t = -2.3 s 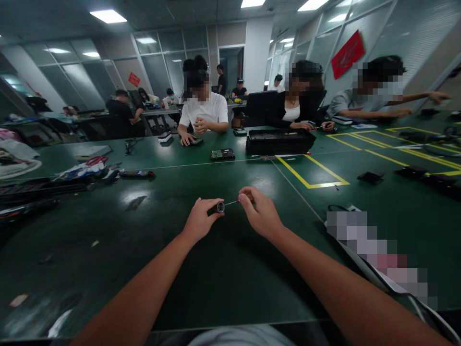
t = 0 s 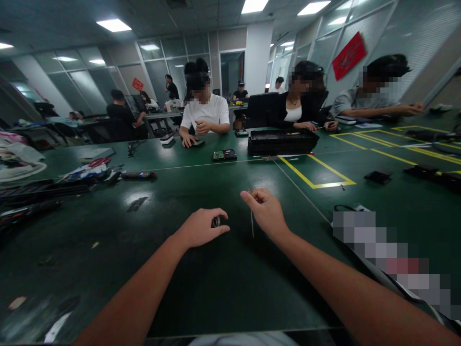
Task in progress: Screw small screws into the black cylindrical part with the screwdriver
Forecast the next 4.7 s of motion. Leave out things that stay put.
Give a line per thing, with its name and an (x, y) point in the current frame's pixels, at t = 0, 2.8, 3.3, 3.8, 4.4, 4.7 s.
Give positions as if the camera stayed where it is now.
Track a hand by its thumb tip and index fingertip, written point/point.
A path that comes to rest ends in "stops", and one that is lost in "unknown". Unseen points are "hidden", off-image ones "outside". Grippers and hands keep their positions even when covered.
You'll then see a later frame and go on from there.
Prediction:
small red-handled screwdriver: (252, 213) (250, 224) (251, 224) (247, 215) (257, 205) (250, 198)
black cylindrical part: hidden hidden hidden (74, 214) (223, 198) (228, 208)
right hand: (243, 193)/(250, 206) (236, 200)/(243, 213) (236, 199)/(243, 213) (239, 195)/(242, 208) (255, 184)/(254, 195) (254, 186)/(253, 191)

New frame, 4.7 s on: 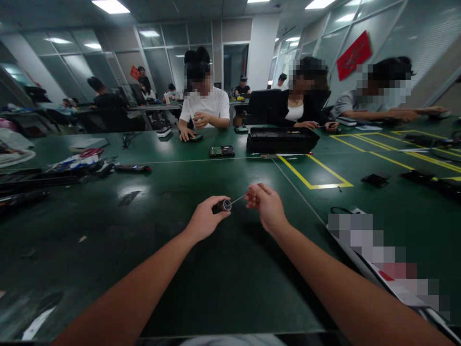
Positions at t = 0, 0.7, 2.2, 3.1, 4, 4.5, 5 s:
right hand: (250, 184)/(249, 189) (249, 185)/(250, 192) (245, 191)/(239, 198) (251, 185)/(250, 189) (247, 188)/(247, 195) (250, 190)/(245, 188) (247, 193)/(243, 182)

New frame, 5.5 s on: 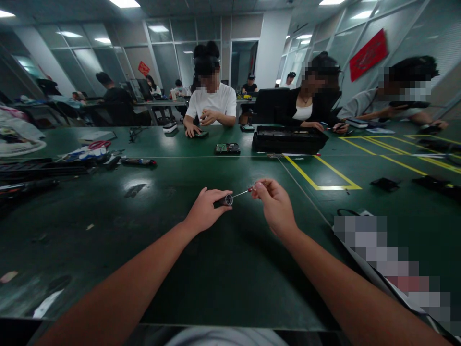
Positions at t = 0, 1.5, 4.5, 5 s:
small red-handled screwdriver: (249, 190) (261, 179) (252, 187) (248, 192)
black cylindrical part: (225, 201) (257, 209) hidden hidden
left hand: (230, 207)/(233, 193) (262, 215)/(259, 210) unknown
right hand: (256, 184)/(256, 185) (269, 178)/(266, 176) (260, 182)/(256, 183) (253, 183)/(250, 188)

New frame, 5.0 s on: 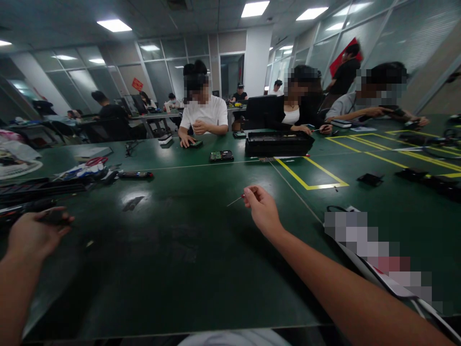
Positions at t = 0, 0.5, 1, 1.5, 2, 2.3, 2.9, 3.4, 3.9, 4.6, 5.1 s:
small red-handled screwdriver: (241, 197) (245, 206) (240, 196) (240, 196) (239, 200) (241, 199) (239, 200) (241, 197) (241, 199) (243, 199) (249, 199)
black cylindrical part: hidden (209, 194) (216, 204) (218, 203) (216, 202) (216, 202) (216, 200) (218, 203) (217, 202) (220, 206) (222, 208)
right hand: (246, 188)/(243, 193) (248, 188)/(248, 198) (248, 188)/(246, 192) (244, 191)/(243, 193) (242, 191)/(251, 208) (244, 190)/(255, 210) (242, 190)/(256, 213) (241, 196)/(240, 195) (247, 195)/(239, 187) (249, 191)/(244, 191) (256, 183)/(255, 190)

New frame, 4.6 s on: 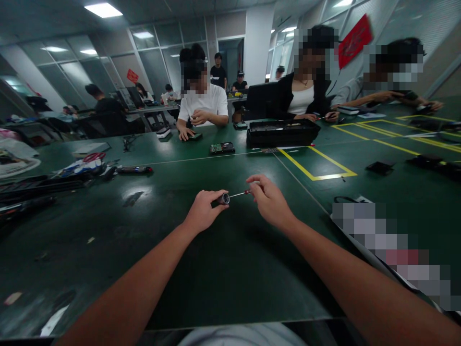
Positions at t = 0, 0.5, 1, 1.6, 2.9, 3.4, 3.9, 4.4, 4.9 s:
right hand: (251, 184)/(246, 184) (259, 175)/(258, 183) (252, 178)/(249, 185) (251, 182)/(247, 187) (255, 177)/(254, 184) (252, 179)/(250, 186) (252, 180)/(249, 187) (252, 179)/(252, 183) (259, 176)/(256, 184)

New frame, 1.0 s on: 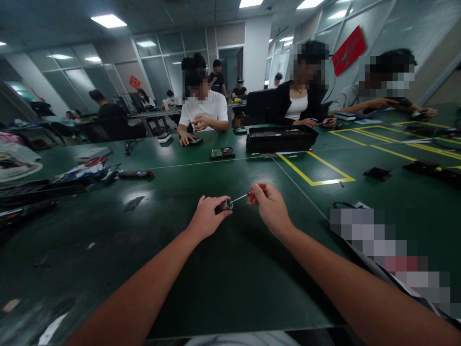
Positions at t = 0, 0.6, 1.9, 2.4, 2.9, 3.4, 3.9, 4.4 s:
small red-handled screwdriver: (247, 195) (246, 198) (249, 195) (248, 195) (248, 198) (246, 194) (250, 194) (255, 190)
black cylindrical part: (224, 206) (223, 206) (224, 207) (225, 208) (224, 208) (223, 205) (224, 207) (218, 197)
left hand: (229, 212)/(231, 200) (226, 211)/(229, 199) (229, 212)/(231, 200) (229, 213)/(231, 201) (228, 213)/(230, 200) (228, 211)/(230, 198) (227, 211)/(228, 201) (224, 198)/(226, 194)
right hand: (252, 184)/(249, 190) (251, 188)/(247, 192) (255, 183)/(254, 189) (252, 184)/(250, 191) (252, 185)/(249, 193) (252, 185)/(252, 188) (258, 182)/(256, 189) (264, 179)/(260, 185)

